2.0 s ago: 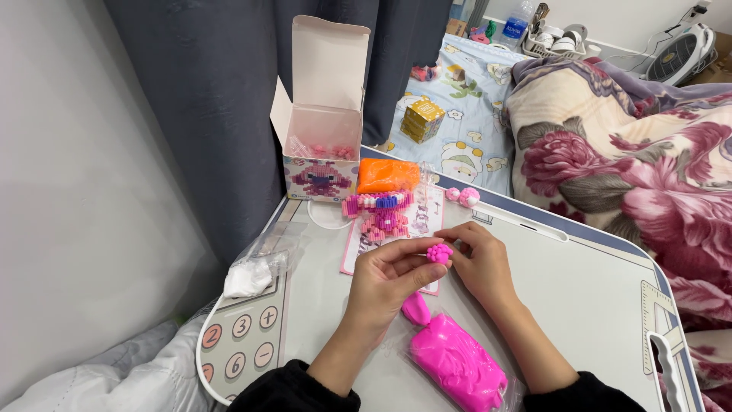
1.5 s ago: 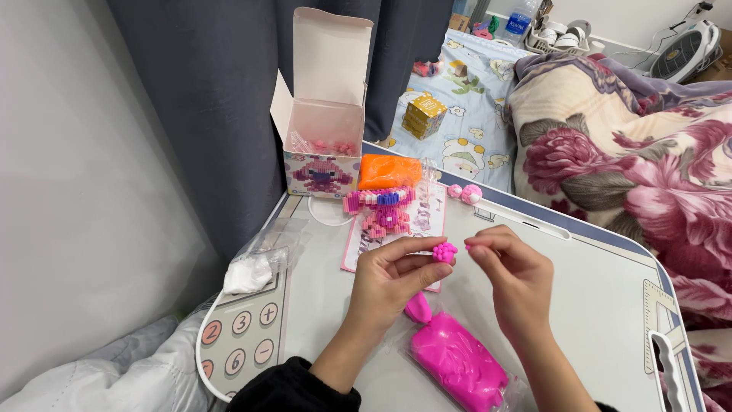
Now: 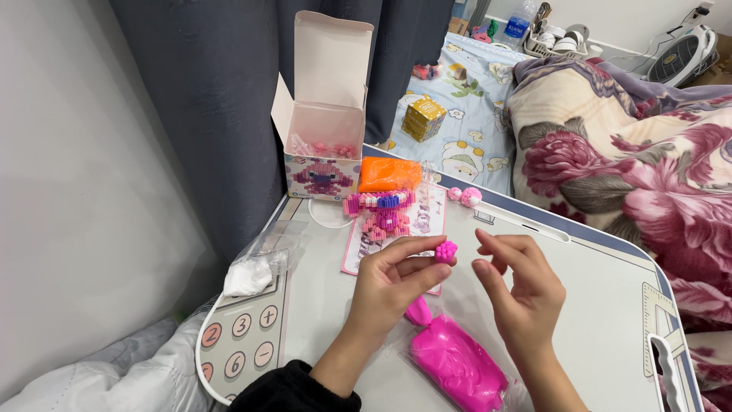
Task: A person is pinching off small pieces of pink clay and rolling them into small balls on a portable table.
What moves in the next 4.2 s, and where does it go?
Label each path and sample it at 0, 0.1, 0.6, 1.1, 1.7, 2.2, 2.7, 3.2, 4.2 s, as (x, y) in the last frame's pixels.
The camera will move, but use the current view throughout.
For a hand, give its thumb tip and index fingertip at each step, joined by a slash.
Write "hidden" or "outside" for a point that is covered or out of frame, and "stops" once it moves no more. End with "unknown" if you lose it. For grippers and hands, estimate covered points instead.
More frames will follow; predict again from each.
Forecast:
pink clay lump: (420, 311) (420, 311) (420, 311) (420, 311) (416, 306) (408, 298) (426, 293) (423, 296) (414, 286)
left hand: (448, 271)/(446, 240) (436, 257)/(444, 239) (430, 248)/(445, 239) (417, 247)/(421, 234) (427, 302)/(428, 288) (427, 312)/(418, 302) (433, 285)/(444, 293) (434, 292)/(436, 303) (428, 281)/(436, 269)
right hand: (477, 260)/(482, 234) (465, 264)/(479, 229) (447, 275)/(458, 247) (437, 266)/(447, 233) (426, 258)/(430, 227) (463, 262)/(468, 234) (440, 296)/(436, 277) (444, 291)/(440, 291) (457, 284)/(456, 274)

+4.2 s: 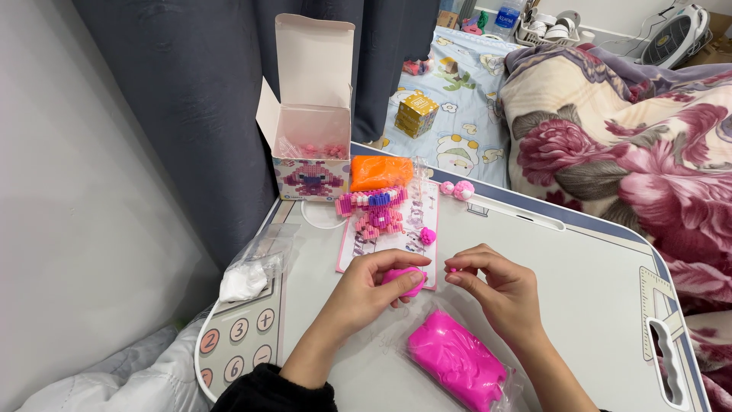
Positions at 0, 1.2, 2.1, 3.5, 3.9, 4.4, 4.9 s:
pink clay lump: (405, 282) (395, 277) (412, 254) (404, 245) (383, 243) (397, 256) (417, 278)
tiny pink clay ball: (454, 271) (447, 271) hidden (382, 295) (425, 264) (426, 263) hidden
left hand: (420, 275)/(429, 264) (414, 270)/(422, 265) (384, 235)/(417, 227) (357, 219)/(410, 218) (369, 232)/(385, 216) (398, 247)/(405, 236) (430, 275)/(434, 267)
right hand: (449, 278)/(449, 267) (450, 272)/(446, 269) (404, 294)/(403, 287) (384, 302)/(381, 291) (429, 270)/(427, 262) (440, 259)/(438, 247) (438, 278)/(431, 261)

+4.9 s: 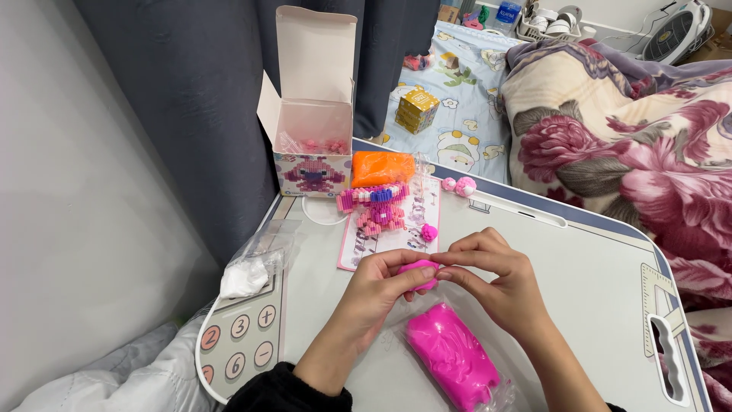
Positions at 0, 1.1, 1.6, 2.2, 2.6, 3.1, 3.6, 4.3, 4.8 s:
pink clay lump: (420, 275) (392, 250) (386, 247) (386, 248) (385, 247) (388, 249) (384, 248) stops
left hand: (433, 271)/(436, 263) (387, 231)/(409, 233) (377, 230)/(400, 225) (379, 229)/(400, 224) (376, 228)/(398, 225) (382, 232)/(403, 227) (375, 229)/(397, 225) stops
right hand: (440, 275)/(434, 257) (397, 302)/(392, 296) (394, 314)/(376, 297) (402, 302)/(381, 289) (399, 294)/(381, 282) (395, 290)/(395, 281) (388, 305)/(375, 294) (413, 292)/(377, 283) (405, 286)/(384, 284)

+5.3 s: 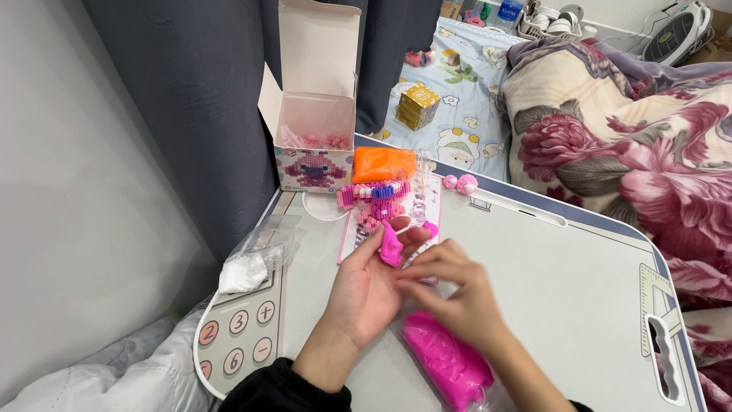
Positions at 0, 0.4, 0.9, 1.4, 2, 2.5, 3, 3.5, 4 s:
pink clay lump: (390, 245) (373, 239) (384, 241) (401, 255) (416, 269) (419, 275) (402, 244) (398, 238) (397, 237)
left hand: (385, 227)/(407, 223) (363, 225)/(382, 217) (379, 226)/(387, 221) (403, 239)/(410, 239) (432, 264)/(436, 259) (434, 271)/(440, 272) (374, 219)/(411, 233) (364, 217)/(405, 229) (363, 214)/(400, 228)
right hand: (399, 286)/(396, 279) (431, 266)/(429, 263) (438, 269)/(436, 260) (427, 272)/(427, 265) (441, 264)/(436, 255) (457, 255)/(451, 263) (385, 307)/(377, 295) (388, 309)/(369, 284) (395, 311)/(373, 287)

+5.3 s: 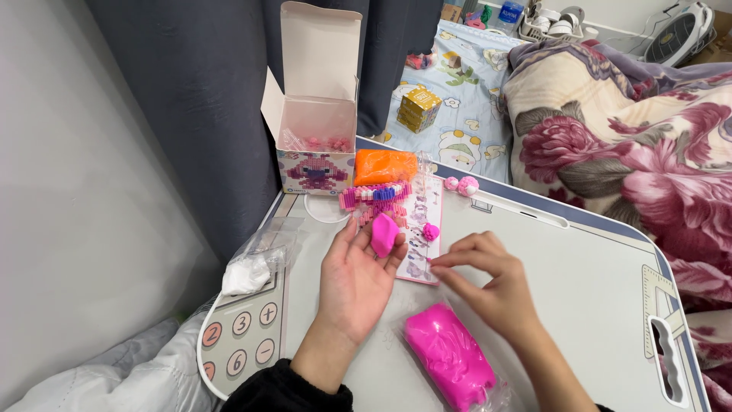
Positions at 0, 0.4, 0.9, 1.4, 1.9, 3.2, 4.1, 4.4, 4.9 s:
pink clay lump: (384, 235) (380, 233) (389, 240) (428, 281) (410, 262) (396, 244) (411, 247) (422, 264) (420, 269)
left hand: (355, 220)/(383, 216) (351, 218)/(376, 221) (381, 226)/(396, 223) (444, 276)/(452, 271) (414, 249)/(423, 248) (362, 214)/(406, 214) (396, 230)/(424, 219) (432, 256)/(439, 244) (442, 265)/(438, 260)
right hand: (435, 272)/(433, 265) (431, 273)/(431, 265) (450, 266)/(446, 252) (448, 280)/(440, 263) (460, 262)/(462, 267) (388, 309)/(374, 292) (400, 277)/(405, 276) (443, 252)/(443, 249) (444, 257)/(445, 261)

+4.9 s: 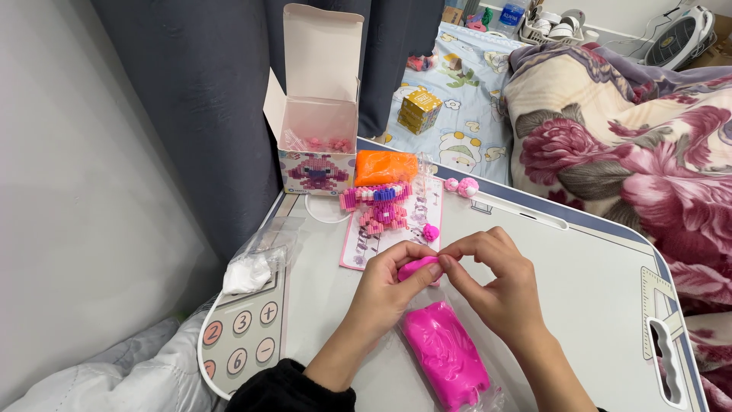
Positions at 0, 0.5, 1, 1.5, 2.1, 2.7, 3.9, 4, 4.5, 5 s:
pink clay lump: (420, 270) (423, 268) (420, 267) (402, 249) (386, 241) (385, 241) (380, 239) stops
left hand: (441, 266)/(438, 261) (440, 262)/(441, 260) (433, 259)/(437, 257) (389, 229)/(410, 228) (361, 217)/(395, 215) (356, 220)/(397, 215) (351, 220)/(385, 212) stops
right hand: (443, 259)/(444, 263) (448, 258)/(443, 254) (445, 262)/(442, 254) (410, 298)/(418, 290) (378, 313)/(370, 289) (378, 327)/(365, 302) (444, 257)/(445, 250) (449, 255)/(449, 247) (436, 265)/(435, 259) (438, 265)/(437, 262)

